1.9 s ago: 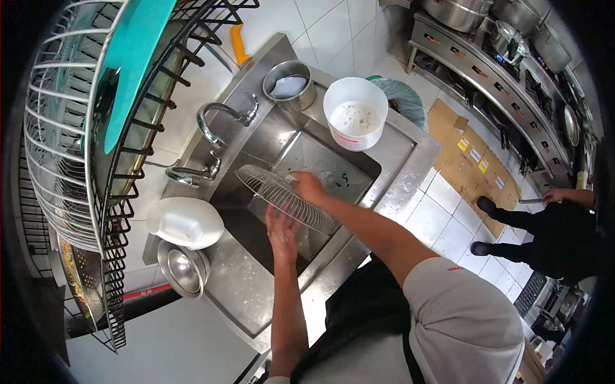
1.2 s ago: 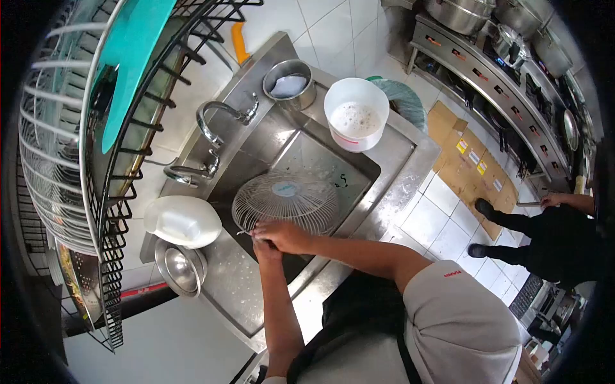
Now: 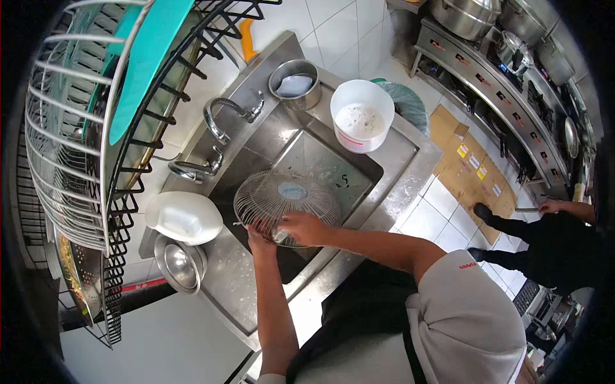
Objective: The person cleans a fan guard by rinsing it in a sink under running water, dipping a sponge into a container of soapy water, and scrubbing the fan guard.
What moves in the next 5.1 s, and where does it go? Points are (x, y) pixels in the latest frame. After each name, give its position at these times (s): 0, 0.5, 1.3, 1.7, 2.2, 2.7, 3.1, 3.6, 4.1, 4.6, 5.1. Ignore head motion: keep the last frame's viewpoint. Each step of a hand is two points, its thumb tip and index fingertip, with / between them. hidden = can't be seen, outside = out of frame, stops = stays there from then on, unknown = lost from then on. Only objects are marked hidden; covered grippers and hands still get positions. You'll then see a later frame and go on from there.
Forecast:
white wire fan guard: (287, 205) (289, 198) (285, 198) (288, 193) (288, 195) (280, 199) (287, 199) (290, 202) (292, 205) (292, 194) (291, 196)
soapy sponge: (280, 234) (258, 221) (279, 196) (286, 186) (287, 189) (287, 210) (273, 227) (283, 198) (288, 175) (302, 149) (326, 107)
left hand: (245, 224)/(257, 215) (251, 212)/(256, 203) (247, 212)/(268, 196) (249, 217)/(268, 198) (262, 211)/(276, 198) (253, 204)/(267, 196) (253, 219)/(263, 211) (257, 223)/(267, 213) (258, 228)/(266, 220) (262, 206)/(271, 202) (259, 209)/(260, 203)
right hand: (292, 232)/(278, 228) (266, 219)/(257, 205) (285, 200)/(278, 187) (289, 192)/(284, 180) (291, 197)/(285, 181) (293, 211)/(284, 201) (283, 219)/(271, 215) (290, 209)/(278, 200) (292, 177)/(290, 169) (354, 124)/(354, 118) (334, 116)/(328, 105)

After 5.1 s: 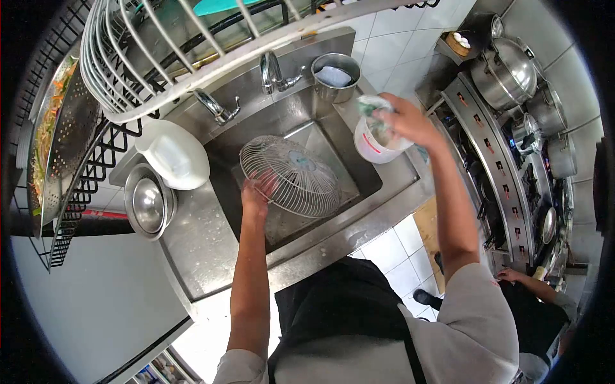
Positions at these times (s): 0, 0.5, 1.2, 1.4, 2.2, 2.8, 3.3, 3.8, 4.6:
white wire fan guard: (290, 176) (295, 180) (296, 176) (297, 175) (294, 174) (290, 173) (293, 176) (285, 176) (277, 176)
soapy sponge: (373, 106) (282, 170) (271, 182) (295, 160) (270, 186) (263, 183) (292, 167) (264, 183) (283, 179)
left hand: (255, 176)/(256, 171) (250, 188)/(260, 184) (252, 183)/(262, 182) (257, 180)/(267, 178) (246, 174)/(257, 168) (247, 178)/(260, 171) (255, 180)/(268, 174) (253, 183)/(266, 176) (225, 166)/(241, 163)
right hand: (378, 116)/(373, 105) (289, 177)/(282, 172) (279, 184)/(271, 178) (294, 172)/(288, 165) (280, 189)/(276, 177) (269, 195)/(265, 182) (290, 184)/(285, 168) (278, 184)/(271, 172) (287, 185)/(284, 173)

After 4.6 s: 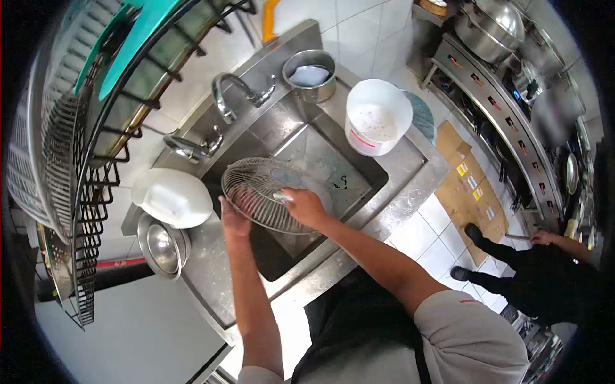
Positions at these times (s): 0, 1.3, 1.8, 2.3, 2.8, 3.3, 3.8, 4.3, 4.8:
white wire fan guard: (277, 194) (326, 190) (295, 179) (281, 191) (279, 198) (283, 191) (308, 190) (298, 186) (289, 194)
soapy sponge: (282, 197) hidden (266, 186) (276, 186) (289, 188) (264, 216) (280, 194) (283, 180) (260, 216)
left hand: (222, 197)/(238, 189) (290, 168)/(295, 164) (269, 183)/(275, 178) (247, 205)/(261, 202) (241, 212)/(255, 214) (245, 208)/(257, 202) (283, 193)/(286, 187) (283, 208)/(279, 194) (250, 218)/(261, 212)
right hand: (287, 203)/(282, 191) (310, 145)/(309, 135) (274, 194)/(273, 180) (286, 202)/(271, 188) (291, 204)/(281, 193) (271, 225)/(261, 214) (282, 210)/(277, 197) (283, 189)/(282, 176) (264, 223)/(257, 211)

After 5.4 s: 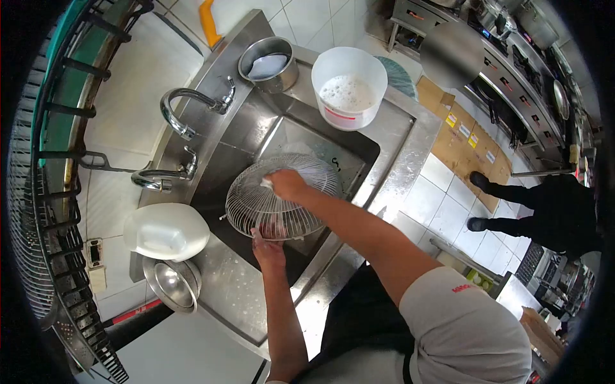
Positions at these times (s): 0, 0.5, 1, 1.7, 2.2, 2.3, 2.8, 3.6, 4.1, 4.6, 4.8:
white wire fan guard: (284, 196) (289, 187) (278, 189) (276, 197) (282, 196) (276, 198) (277, 184) (279, 187) (281, 176) (291, 171) (297, 169)
soapy sponge: (267, 181) (249, 227) (251, 218) (281, 133) (259, 166) (255, 172) (239, 199) (272, 179) (257, 196) (267, 190) (274, 174)
left hand: (254, 229)/(264, 220) (250, 225)/(255, 215) (247, 220)/(248, 214) (232, 218)/(240, 210) (236, 198)/(243, 190) (229, 199)/(237, 190) (236, 200)/(245, 190) (252, 211)/(259, 200) (238, 188)/(251, 180) (264, 213)/(264, 199) (271, 199)/(265, 190)
right hand: (273, 188)/(267, 182) (258, 232)/(247, 227) (258, 222)/(244, 217) (296, 150)/(289, 125) (315, 101)/(315, 92) (321, 94)/(323, 86) (249, 205)/(232, 194) (281, 186)/(267, 175) (264, 202)/(249, 192) (274, 190)/(260, 183) (283, 178)/(270, 167)

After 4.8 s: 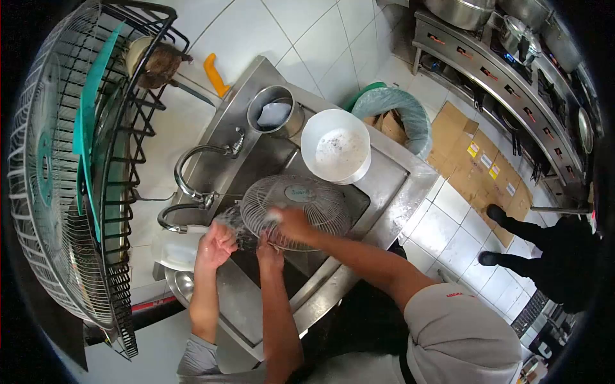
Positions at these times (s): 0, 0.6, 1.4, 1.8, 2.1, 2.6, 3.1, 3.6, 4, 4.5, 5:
white wire fan guard: (296, 211) (299, 211) (305, 220) (302, 224) (291, 236) (281, 236) (295, 234) (262, 237) (260, 247) (249, 250) (270, 258)
soapy sponge: (273, 217) (274, 214) (282, 251) (274, 253) (297, 209) (267, 241) (281, 219) (248, 261) (261, 245) (246, 265) (281, 231)
left hand: (271, 236)/(268, 226) (269, 236)/(276, 232) (291, 246)/(295, 244) (291, 250)/(294, 247) (268, 265)/(267, 258) (262, 263)/(265, 259) (270, 266)/(273, 259) (260, 257)/(256, 249) (269, 262)/(260, 256) (263, 265)/(256, 259) (271, 278)/(264, 271)
right hand: (280, 221)/(271, 211) (281, 219)/(270, 214) (289, 246)/(274, 245) (283, 252)/(270, 253) (302, 210)/(298, 205) (275, 242)/(263, 237) (281, 223)/(276, 216) (256, 263)/(242, 260) (269, 245)/(256, 243) (254, 262)/(240, 266) (288, 235)/(278, 231)

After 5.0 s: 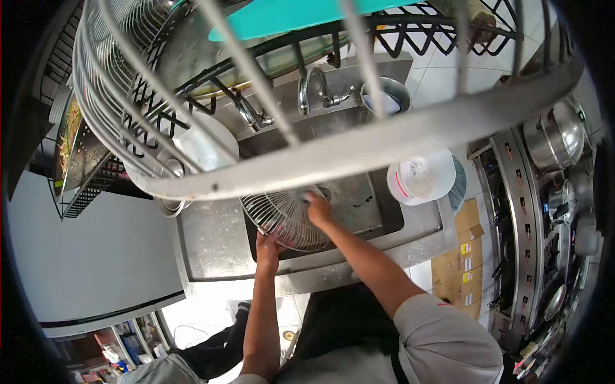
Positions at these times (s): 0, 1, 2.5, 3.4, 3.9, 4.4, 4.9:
white wire fan guard: (287, 213) (300, 208) (312, 191) (305, 197) (302, 195) (306, 193) (310, 192)
soapy sponge: (307, 197) (334, 163) (317, 200) (297, 224) (287, 232) (305, 208) (310, 196)
left hand: (275, 232)/(271, 221) (298, 216)/(299, 203) (287, 230)/(282, 220) (274, 209)/(274, 205) (280, 227)/(274, 218) (278, 226)/(277, 219) (277, 224)/(283, 216)
right hand: (311, 205)/(303, 195) (344, 175)/(336, 158) (318, 210)/(314, 205) (294, 231)/(290, 227) (290, 234)/(282, 227) (304, 223)/(299, 219) (315, 204)/(308, 198)

